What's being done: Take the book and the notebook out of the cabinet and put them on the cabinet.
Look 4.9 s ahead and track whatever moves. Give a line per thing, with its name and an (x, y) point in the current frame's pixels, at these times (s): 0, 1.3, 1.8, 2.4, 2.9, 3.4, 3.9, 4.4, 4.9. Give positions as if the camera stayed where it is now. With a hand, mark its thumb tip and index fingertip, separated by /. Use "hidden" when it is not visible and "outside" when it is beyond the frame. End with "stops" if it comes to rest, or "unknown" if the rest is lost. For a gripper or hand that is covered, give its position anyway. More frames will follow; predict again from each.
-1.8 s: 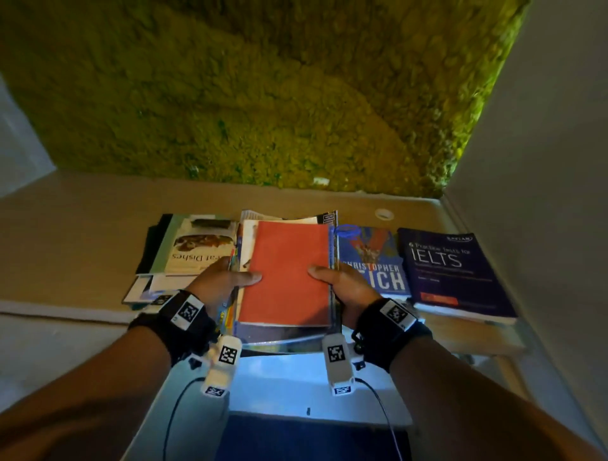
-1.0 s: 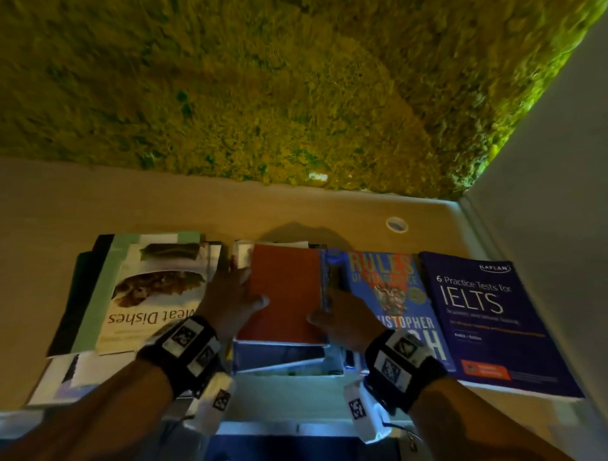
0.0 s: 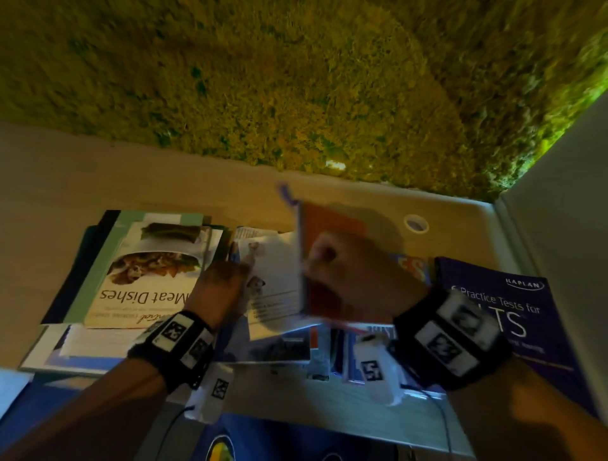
red notebook with blue ribbon: (328, 261) (369, 205) (392, 218) (392, 220) (380, 226) stops
blue mountain-cover notebook: (268, 346) (268, 346) (268, 346) (268, 346) (270, 306) (270, 300) (270, 287) (271, 291) (216, 216)
orange Constitution booklet: hidden hidden hidden hidden (271, 243) (271, 243) (286, 218) (290, 216) (286, 313)
left hand: (260, 279)/(252, 263) (344, 201)/(325, 193) (387, 239)/(368, 211) (367, 222)/(355, 199) (251, 279)/(247, 269) (252, 282)/(248, 253) (242, 269)/(256, 253) (243, 265)/(254, 250) (184, 203)/(194, 195)
right hand: (303, 266)/(316, 269) (398, 214)/(389, 212) (401, 233)/(400, 237) (402, 225)/(402, 223) (284, 288)/(288, 260) (296, 297)/(310, 287) (306, 270)/(304, 281) (311, 278)/(306, 280) (313, 270)/(318, 267)

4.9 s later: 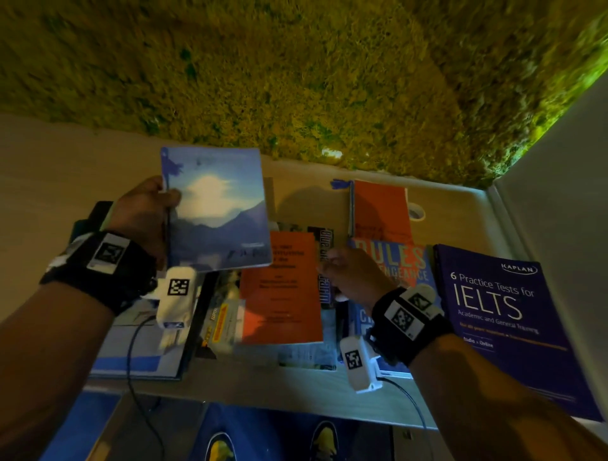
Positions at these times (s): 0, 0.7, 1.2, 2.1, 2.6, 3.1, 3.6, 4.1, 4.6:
blue mountain-cover notebook: (216, 207) (409, 182) (390, 205) (393, 194) stops
Rules of Vengeance book: (399, 276) (399, 276) (399, 276) (399, 276) (403, 303) (428, 232) (420, 273) (417, 310) (478, 400)
left hand: (182, 195)/(193, 186) (390, 207)/(381, 188) (362, 232)/(359, 213) (369, 234)/(356, 236) (377, 299)/(353, 269) (392, 226)/(384, 202) (392, 264)/(390, 267) (409, 287)/(378, 282) (514, 349)/(535, 328)
right hand: (317, 260)/(321, 258) (421, 201)/(417, 195) (406, 228)/(409, 222) (439, 214)/(438, 224) (411, 310)/(422, 306) (446, 237)/(443, 232) (431, 274)/(421, 280) (390, 321)/(408, 304) (510, 321)/(508, 307)

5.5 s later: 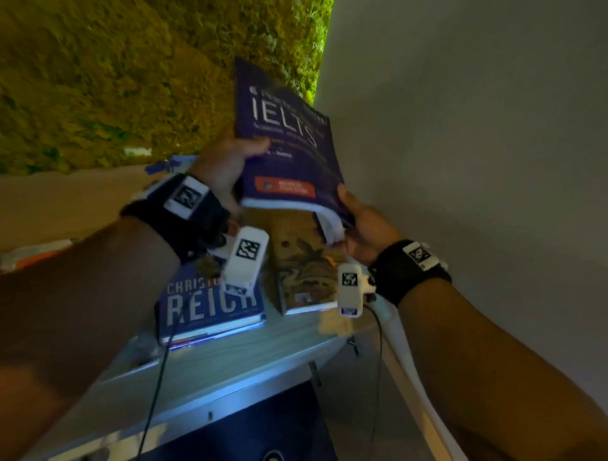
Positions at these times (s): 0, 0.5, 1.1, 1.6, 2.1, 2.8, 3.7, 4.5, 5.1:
Rules of Vengeance book: (209, 299) (209, 299) (209, 299) (209, 299) (209, 299) (209, 299) (209, 299) (209, 299) (223, 282)
IELTS 6 Practice Tests book: (288, 143) (189, 257) (192, 258) (196, 261) (201, 260) (246, 245) (314, 310) stops
yellow Strange Angels book: (306, 266) (306, 266) (301, 257) (305, 261) (303, 264) (326, 233) (278, 206) (203, 259) (227, 217)
purple Signs book: (217, 335) (217, 335) (217, 335) (217, 335) (217, 335) (217, 335) (217, 335) (217, 335) (229, 300)
left hand: (273, 143)/(273, 133) (165, 262)/(172, 242) (159, 258)/(157, 243) (158, 261)/(152, 248) (163, 258)/(158, 248) (217, 221)/(217, 222) (239, 239)/(246, 228) (198, 252)/(180, 248) (222, 216)/(203, 212)
right hand: (340, 192)/(320, 204) (231, 270)/(237, 264) (296, 264)/(318, 259) (299, 268)/(332, 273) (311, 271)/(339, 260) (329, 230)/(349, 221) (295, 199)/(290, 215) (217, 251)/(224, 263) (244, 222)/(248, 220)

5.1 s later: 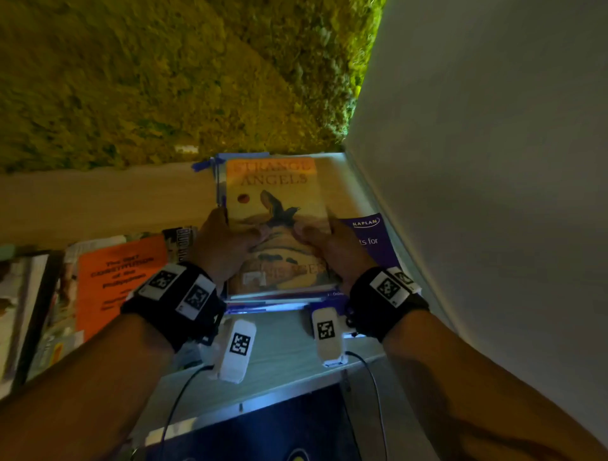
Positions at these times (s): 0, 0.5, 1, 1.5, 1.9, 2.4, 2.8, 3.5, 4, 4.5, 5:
orange Constitution booklet: (116, 283) (116, 283) (116, 283) (116, 283) (116, 283) (116, 283) (116, 283) (144, 301) (157, 255) (127, 200) (136, 199)
Bernos magazine: (62, 318) (62, 318) (62, 318) (62, 318) (62, 318) (62, 318) (62, 318) (62, 318) (62, 318) (62, 318) (119, 304)
Rules of Vengeance book: (280, 298) (350, 272) (400, 283) (390, 312) (379, 312) (359, 314) (327, 294) (263, 254) stops
yellow Strange Angels book: (278, 223) (344, 198) (375, 205) (374, 248) (359, 246) (343, 247) (355, 241) stops
purple Signs book: (275, 308) (335, 282) (382, 293) (374, 319) (364, 319) (348, 318) (334, 296) (312, 261) stops
left hand: (272, 222)/(252, 215) (340, 165)/(314, 160) (360, 198)/(344, 199) (361, 231)/(337, 229) (348, 242)/(331, 231) (329, 249)/(320, 240) (245, 259)/(244, 252) (127, 308)/(127, 288) (146, 284)/(147, 266) (107, 263)/(97, 267) (150, 292)/(141, 277)
right hand: (294, 229)/(297, 226) (372, 205)/(357, 206) (405, 201)/(394, 204) (393, 241)/(384, 249) (378, 239)/(366, 244) (358, 259)/(354, 246) (244, 253)/(245, 240) (168, 299)/(197, 289) (208, 250)/(204, 246) (174, 206)/(182, 217) (203, 285)/(211, 286)

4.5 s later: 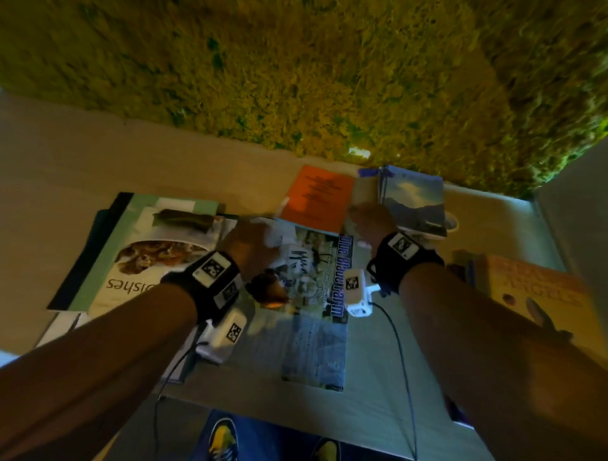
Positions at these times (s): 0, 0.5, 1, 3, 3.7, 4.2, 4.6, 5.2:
orange Constitution booklet: (318, 199) (332, 203) (332, 203) (340, 160) (293, 267) (308, 275) (305, 193) (297, 177)
Bernos magazine: (290, 299) (324, 321) (348, 312) (286, 315) (286, 315) (284, 344) (299, 240) (303, 216)
left hand: (284, 251)/(271, 248) (311, 294)/(303, 273) (323, 289)/(314, 267) (308, 164)/(312, 163) (267, 267)/(270, 268) (274, 276)/(277, 229) (268, 190)/(259, 157) (295, 231)/(288, 192)
right hand: (346, 212)/(346, 224) (354, 304)/(360, 308) (392, 271)/(390, 274) (378, 177)/(374, 174) (318, 293)/(333, 289) (323, 274)/(334, 270) (332, 196)/(341, 204) (325, 219)/(337, 210)

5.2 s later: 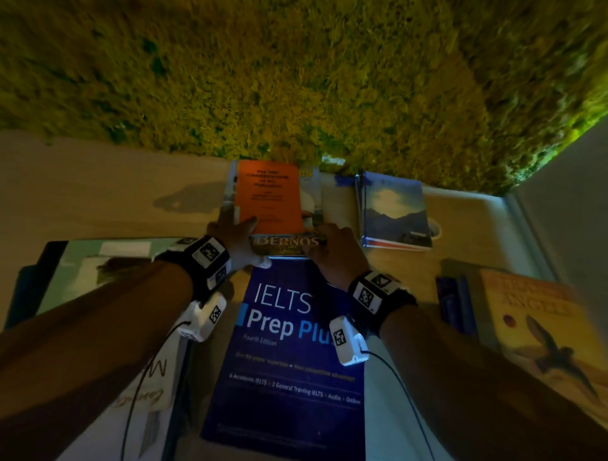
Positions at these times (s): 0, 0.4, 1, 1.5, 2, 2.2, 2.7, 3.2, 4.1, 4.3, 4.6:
Bernos magazine: (280, 240) (268, 244) stops
IELTS Prep Plus book: (290, 352) (294, 351) (315, 363) (315, 363) (315, 363) (315, 363) (315, 363) (315, 363) outside outside outside
Rules of Vengeance book: (469, 304) (469, 304) (469, 304) (469, 304) (469, 304) (470, 408) (484, 433) (342, 431) outside (502, 460) (572, 459)
IELTS 6 Practice Tests book: (449, 302) (449, 302) (449, 302) (449, 302) (516, 451) outside outside outside outside outside outside
yellow Strange Angels book: (546, 342) (546, 342) (546, 342) (534, 353) (532, 354) (543, 368) (567, 390) (391, 382) (445, 389) (540, 386) outside
purple Signs book: (464, 341) (464, 341) (464, 341) (464, 341) (464, 341) outside outside outside outside outside outside
left hand: (275, 263)/(261, 216) (275, 322)/(266, 269) (464, 372)/(431, 326) (568, 364)/(500, 369) (551, 344)/(498, 340) (537, 347)/(502, 363) (573, 390)/(518, 384) (347, 364)/(361, 356) (398, 375)/(379, 341) (501, 373)/(462, 349) (559, 364)/(529, 350)
right hand: (307, 244)/(317, 230) (336, 330)/(353, 298) (511, 364)/(509, 329) outside/(587, 392) outside/(549, 362) outside/(558, 382) outside/(561, 397) (443, 369)/(406, 369) (515, 385)/(456, 378) (596, 382)/(534, 374) outside/(593, 371)

